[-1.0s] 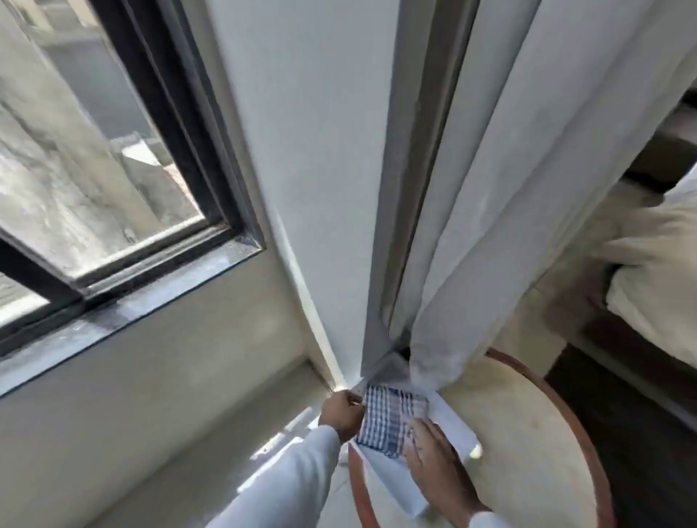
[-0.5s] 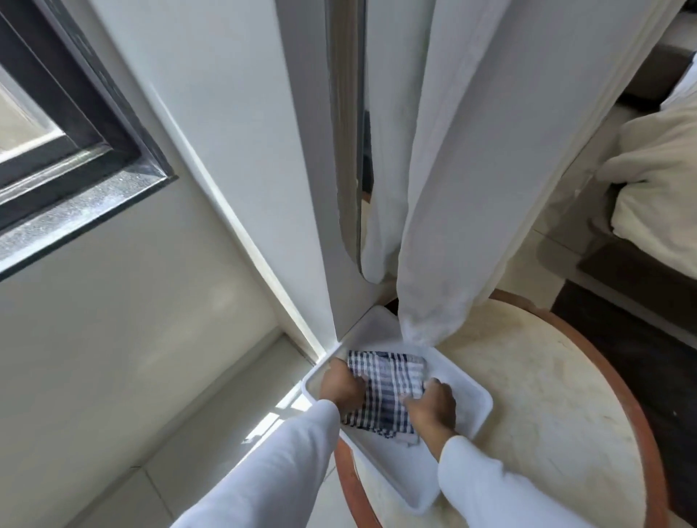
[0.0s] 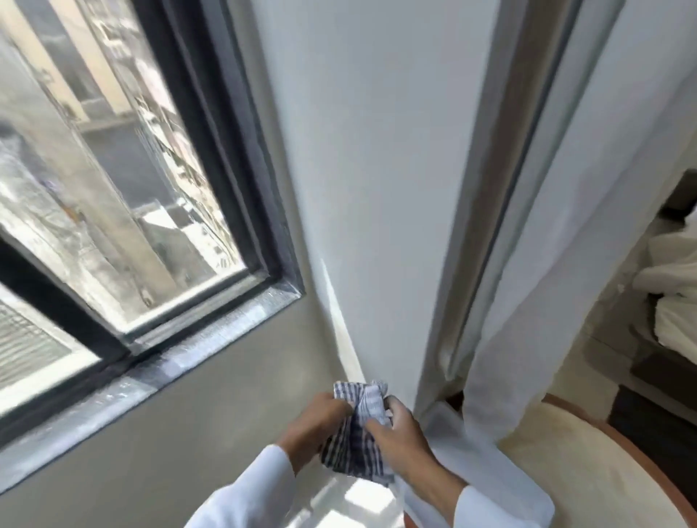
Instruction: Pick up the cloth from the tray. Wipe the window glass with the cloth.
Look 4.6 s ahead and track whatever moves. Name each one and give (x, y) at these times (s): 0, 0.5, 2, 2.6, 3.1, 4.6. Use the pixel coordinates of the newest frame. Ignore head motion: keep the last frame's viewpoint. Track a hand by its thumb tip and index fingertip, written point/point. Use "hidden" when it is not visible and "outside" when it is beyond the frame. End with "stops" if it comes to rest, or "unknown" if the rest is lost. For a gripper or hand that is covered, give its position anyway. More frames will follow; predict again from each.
blue and white checkered cloth: (358, 431) outside hidden outside outside outside

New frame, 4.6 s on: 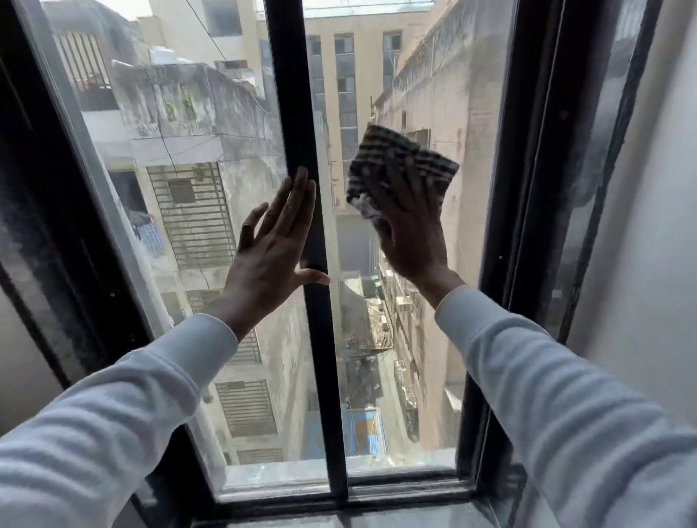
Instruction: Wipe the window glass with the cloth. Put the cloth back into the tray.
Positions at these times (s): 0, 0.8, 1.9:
blue and white checkered cloth: (400, 174) (390, 263) outside
left hand: (328, 278)/(303, 184) (328, 282)/(300, 194) outside
right hand: (383, 209)/(375, 171) (379, 256)/(376, 245) outside

